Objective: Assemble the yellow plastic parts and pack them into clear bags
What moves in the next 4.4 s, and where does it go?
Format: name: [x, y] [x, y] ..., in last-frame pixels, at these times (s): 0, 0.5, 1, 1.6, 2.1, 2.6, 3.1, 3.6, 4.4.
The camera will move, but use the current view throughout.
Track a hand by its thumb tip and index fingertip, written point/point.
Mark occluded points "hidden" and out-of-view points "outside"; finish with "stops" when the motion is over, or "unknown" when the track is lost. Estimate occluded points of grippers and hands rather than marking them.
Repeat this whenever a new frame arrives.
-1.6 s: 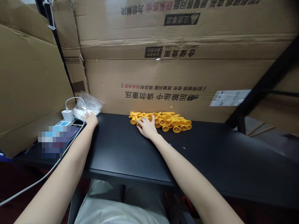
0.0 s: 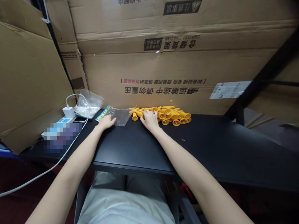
clear bag with colorful header: [114, 116] [111, 116] [110, 117] [109, 116] [110, 118] [113, 120] [114, 118] [127, 117] [126, 121]
yellow plastic horn part: [140, 112] [128, 114] [130, 122] [130, 123] [130, 123] [122, 125] [121, 120] [123, 120] [117, 124]
left hand: [115, 119]/[112, 121] [114, 121]/[112, 117] [108, 121]/[112, 119] [119, 123]/[119, 126] [127, 124]/[126, 125] [103, 116]/[102, 113] [99, 117]/[98, 114] [111, 117]/[114, 114] [113, 117]/[112, 117]
right hand: [142, 116]/[141, 114] [135, 116]/[133, 112] [136, 123]/[133, 119] [138, 126]/[137, 125] [132, 125]/[132, 123] [129, 128]/[128, 126] [128, 124]/[128, 122] [130, 123]/[132, 123] [128, 129]/[126, 125]

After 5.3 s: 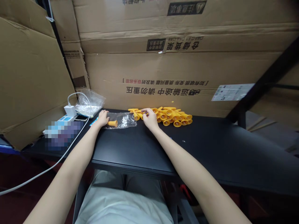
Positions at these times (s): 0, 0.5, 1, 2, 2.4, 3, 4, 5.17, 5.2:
clear bag with colorful header: [118, 120] [116, 120] [116, 121] [116, 122] [119, 124] [123, 124] [124, 126] [119, 121] [119, 122]
yellow plastic horn part: [111, 123] [109, 123] [110, 122] [111, 124] [116, 127] [119, 127] [116, 129] [111, 126] [111, 126]
yellow plastic horn part: [135, 114] [136, 114] [135, 115] [128, 119] [127, 122] [124, 119] [123, 120] [117, 118] [117, 118]
left hand: [109, 118]/[110, 113] [106, 117]/[108, 113] [107, 117]/[110, 114] [109, 118]/[112, 116] [116, 119]/[119, 117] [116, 111]/[120, 112] [117, 113]/[120, 116] [113, 115]/[113, 114] [113, 115]/[113, 114]
right hand: [144, 115]/[138, 112] [137, 120]/[137, 118] [136, 120]/[137, 116] [135, 122]/[132, 118] [133, 127]/[131, 121] [130, 123]/[130, 117] [124, 132]/[121, 129] [143, 119]/[141, 115] [143, 119]/[141, 116]

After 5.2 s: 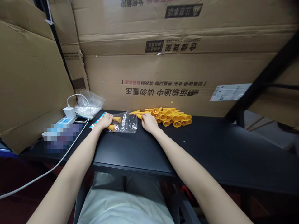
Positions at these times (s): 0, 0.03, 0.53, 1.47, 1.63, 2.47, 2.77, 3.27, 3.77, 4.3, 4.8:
yellow plastic horn part: [143, 116] [143, 116] [142, 114] [149, 113] [143, 122] [134, 125] [131, 123] [131, 119] [127, 120] [126, 123] [122, 122]
right hand: [143, 120]/[140, 116] [142, 120]/[141, 117] [142, 116]/[142, 111] [146, 106]/[152, 103] [136, 117]/[138, 112] [137, 128]/[138, 128] [133, 125]/[133, 125] [135, 120]/[134, 121] [131, 122]/[130, 123] [130, 124]/[129, 126] [139, 119]/[134, 117]

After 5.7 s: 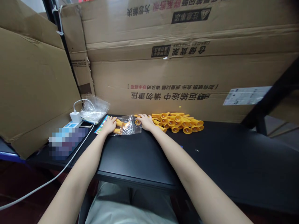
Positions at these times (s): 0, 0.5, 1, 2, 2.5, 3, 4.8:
yellow plastic horn part: [116, 131] [117, 130] [118, 132] [121, 133] [120, 133] [122, 134] [120, 131]
yellow plastic horn part: [138, 120] [144, 111] [142, 130] [137, 133] [135, 134] [133, 136] [130, 132]
yellow plastic horn part: hidden hidden hidden hidden hidden [155, 126] [139, 125]
left hand: [115, 121]/[116, 118] [116, 120]/[115, 115] [117, 121]/[116, 116] [125, 123]/[117, 115] [117, 115]/[117, 114] [118, 118]/[116, 114] [117, 115]/[117, 114]
right hand: [142, 122]/[136, 120] [142, 110]/[141, 104] [145, 131]/[143, 132] [143, 127]/[140, 125] [141, 129]/[143, 133] [133, 134]/[136, 137] [145, 126]/[143, 126]

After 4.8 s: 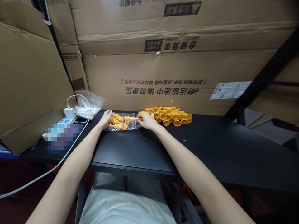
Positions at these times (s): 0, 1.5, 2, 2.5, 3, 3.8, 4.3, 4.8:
clear bag with colorful header: [121, 121] [123, 122] [124, 123] [124, 124] [123, 123] [116, 120] [120, 125] [126, 130]
yellow plastic horn part: [115, 126] [118, 127] [118, 127] [119, 128] [118, 128] [115, 125] [121, 131] [133, 137]
yellow plastic horn part: [117, 117] [120, 118] [121, 118] [121, 118] [121, 118] [116, 117] [112, 124] [120, 135]
yellow plastic horn part: [124, 126] [127, 127] [129, 128] [128, 128] [129, 128] [122, 123] [130, 125] [135, 127]
yellow plastic horn part: [133, 119] [132, 123] [132, 124] [130, 125] [130, 125] [121, 120] [125, 122] [129, 127]
left hand: [111, 110]/[112, 109] [117, 112]/[115, 110] [114, 110]/[115, 109] [120, 117]/[116, 111] [116, 110]/[117, 110] [113, 116]/[114, 112] [109, 110]/[112, 114] [117, 116]/[116, 115]
right hand: [138, 120]/[136, 120] [134, 121]/[135, 121] [135, 121]/[134, 121] [131, 122]/[131, 123] [129, 122]/[134, 124] [132, 119]/[134, 121] [138, 116]/[142, 115] [136, 118]/[138, 117]

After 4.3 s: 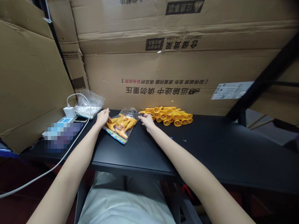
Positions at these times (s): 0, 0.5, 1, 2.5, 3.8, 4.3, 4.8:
clear bag with colorful header: [120, 125] [126, 129] [126, 131] [122, 135] [125, 134] hidden hidden
yellow plastic horn part: [121, 131] [133, 137] [133, 139] [128, 143] [129, 144] hidden hidden
yellow plastic horn part: [113, 124] [120, 134] [119, 136] [115, 137] [118, 136] hidden hidden
yellow plastic horn part: [130, 124] [135, 127] [135, 128] [133, 131] [137, 133] hidden hidden
yellow plastic horn part: [125, 122] [130, 127] [129, 128] [127, 131] [129, 133] hidden hidden
left hand: [109, 110]/[112, 114] [117, 116]/[116, 115] [116, 118]/[114, 118] [112, 121]/[114, 123] [116, 114]/[120, 114] [108, 112]/[110, 108] [109, 114]/[111, 108]
right hand: [139, 116]/[143, 115] [136, 117]/[138, 117] [138, 119]/[139, 118] [136, 118]/[139, 125] [130, 121]/[131, 122] unknown

